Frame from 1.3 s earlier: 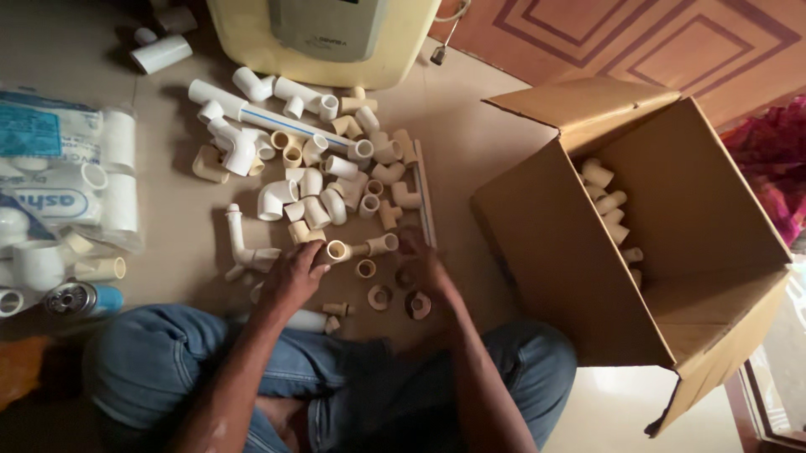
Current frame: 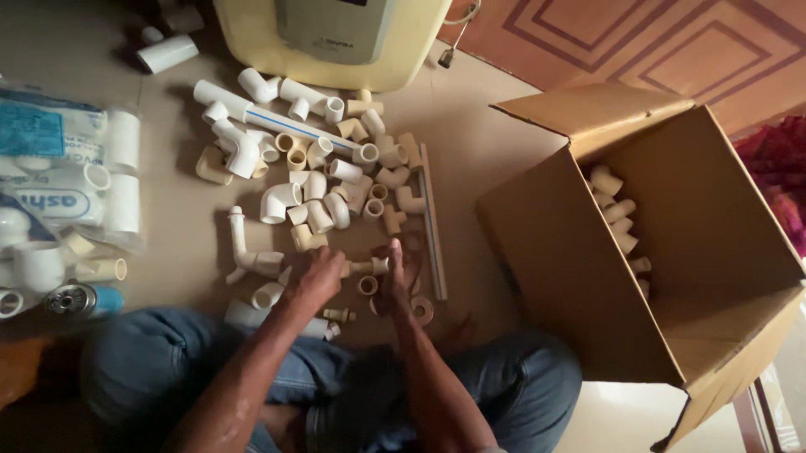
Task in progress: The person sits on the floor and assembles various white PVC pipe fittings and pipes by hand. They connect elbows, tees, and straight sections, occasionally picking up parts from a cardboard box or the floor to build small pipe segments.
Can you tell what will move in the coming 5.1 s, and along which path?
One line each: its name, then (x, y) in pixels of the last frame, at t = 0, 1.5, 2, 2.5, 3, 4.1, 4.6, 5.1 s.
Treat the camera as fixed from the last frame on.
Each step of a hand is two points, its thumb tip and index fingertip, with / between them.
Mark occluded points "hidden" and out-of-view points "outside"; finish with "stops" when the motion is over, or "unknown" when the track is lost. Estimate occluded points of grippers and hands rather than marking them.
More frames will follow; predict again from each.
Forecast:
left hand: (333, 271)/(336, 263) (331, 267)/(341, 249) (340, 282)/(340, 248) (342, 266)/(332, 238) (333, 232)/(332, 229) (347, 249)/(341, 253) (346, 259)/(342, 265) (342, 261)/(336, 273)
right hand: (395, 241)/(379, 251) (407, 244)/(394, 241) (386, 273)/(386, 260) (388, 268)/(395, 243) (392, 266)/(393, 245) (365, 265)/(357, 249) (391, 272)/(386, 261) (394, 270)/(393, 268)

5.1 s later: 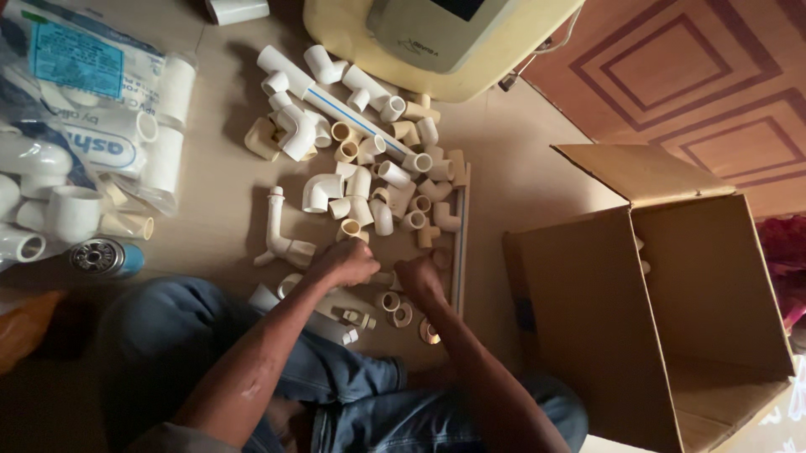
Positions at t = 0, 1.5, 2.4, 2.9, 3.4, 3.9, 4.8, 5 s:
left hand: (372, 267)/(362, 277) (367, 246)/(361, 258) (379, 257)/(366, 265) (380, 261)/(365, 269) (373, 242)/(363, 253) (351, 267)/(357, 243) (354, 268)/(353, 259) (349, 262)/(350, 254)
right hand: (408, 277)/(408, 276) (407, 289)/(412, 264) (446, 256)/(430, 247) (450, 246)/(423, 253) (441, 258)/(418, 256) (423, 275)/(411, 263) (411, 272)/(409, 251) (413, 273)/(413, 249)

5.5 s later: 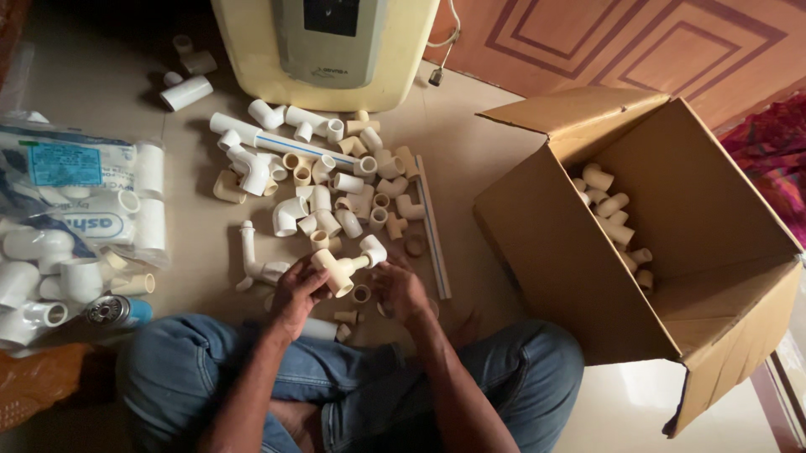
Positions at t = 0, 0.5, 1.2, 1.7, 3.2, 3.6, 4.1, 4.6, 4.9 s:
cream tee and white elbow assembly: (354, 264) (353, 261) (358, 263) (363, 266) (382, 283) (364, 305) (335, 265) (357, 270) (356, 270)
left hand: (323, 270)/(324, 251) (319, 269)/(319, 250) (338, 278)/(322, 253) (338, 286)/(329, 261) (369, 297)/(366, 286) (342, 277)/(346, 264) (302, 263)/(302, 252) (334, 275)/(326, 266) (329, 274)/(323, 269)
right hand: (386, 266)/(378, 261) (387, 263)/(388, 253) (393, 276)/(400, 242) (404, 273)/(410, 238) (387, 271)/(370, 263) (365, 285)/(350, 283) (369, 285)/(365, 263) (393, 275)/(394, 265) (397, 281)/(398, 270)

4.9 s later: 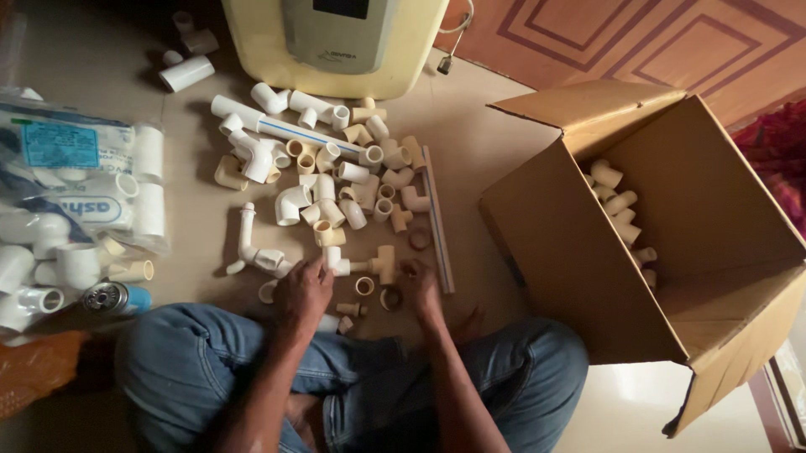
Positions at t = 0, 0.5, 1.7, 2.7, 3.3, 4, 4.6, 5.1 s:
cream tee and white elbow assembly: (359, 264) (362, 265) (359, 267) (360, 267) (366, 266) (411, 224) (634, 169) (621, 190)
left hand: (332, 267)/(326, 262) (335, 272)/(335, 271) (324, 270)/(329, 258) (318, 267)/(325, 252) (299, 253)/(300, 243) stops
right hand: (400, 275)/(402, 264) (395, 267)/(393, 276) (390, 283)/(392, 266) (390, 280)/(400, 259) (394, 272)/(400, 267) (421, 255)/(413, 261) (619, 207)/(611, 210) (651, 209)/(647, 216)

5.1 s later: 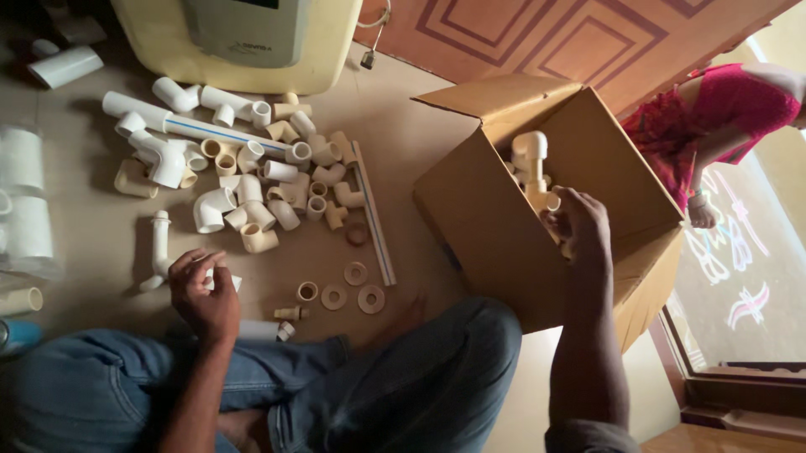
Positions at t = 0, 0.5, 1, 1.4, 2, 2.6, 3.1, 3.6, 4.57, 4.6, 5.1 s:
short white PVC coupling: (227, 282) (227, 282) (227, 282) (227, 282) (227, 282) (227, 282) (227, 282) (238, 255) (232, 260) (232, 262) (298, 294)
white PVC elbow: (190, 312) (190, 312) (190, 312) (200, 308) (237, 307) (242, 303) (237, 291) (241, 293) (249, 297) (250, 299) (298, 337)
small cream threaded nipple: (290, 313) (290, 313) (290, 313) (290, 313) (282, 311) (279, 307) (284, 305) (288, 304) (292, 296) stops
left hand: (221, 263)/(222, 254) (218, 267)/(221, 256) (169, 266)/(162, 256) (210, 314)/(190, 298) (246, 314)/(225, 302) (252, 302)/(235, 283) (244, 299)/(241, 274) (253, 270)/(253, 245) (247, 262)/(232, 243) (243, 262)/(230, 244) (283, 290)/(277, 270)
right hand: (561, 189)/(558, 195) (572, 183)/(567, 184) (549, 196)/(544, 199) (326, 298)/(340, 297) (321, 340)/(305, 316) (305, 340)/(292, 321) (311, 338)/(303, 325) (314, 336)/(296, 320) (297, 330)/(290, 286) (294, 329)/(290, 279) (298, 328)/(297, 275)

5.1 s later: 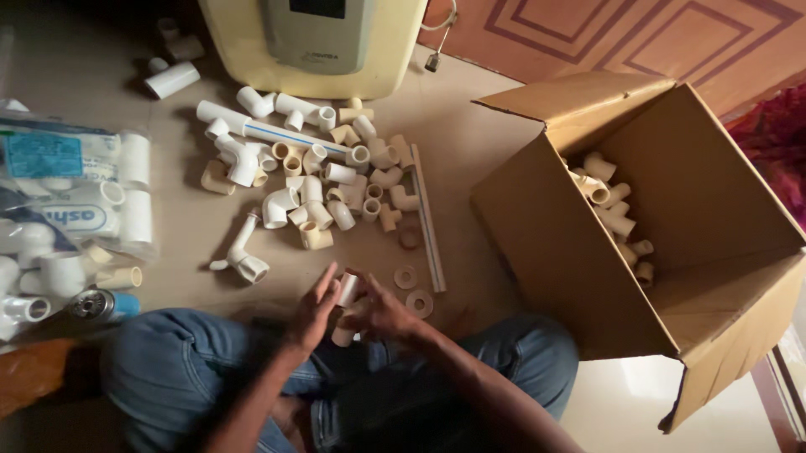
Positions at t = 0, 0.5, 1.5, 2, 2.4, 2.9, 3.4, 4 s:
short white PVC coupling: (346, 289) (385, 261) (632, 194) (651, 205) (613, 182) (572, 157) stops
short grey PVC pipe: (316, 322) (316, 322) (316, 322) (316, 322) (311, 318) (313, 313) (289, 276) (271, 269)
left hand: (335, 284)/(333, 264) (332, 280)/(332, 267) (357, 313)/(361, 287) (339, 290)/(330, 269) (318, 331)/(309, 297) (300, 323)/(308, 294) (306, 289)/(282, 272) (293, 275)/(262, 263)
right hand: (346, 322)/(350, 271) (379, 282)/(382, 251) (605, 197)/(662, 182) (621, 204)/(681, 193) (614, 197)/(686, 194) (508, 211)/(514, 194) (374, 280)/(370, 262) (370, 282)/(366, 266)

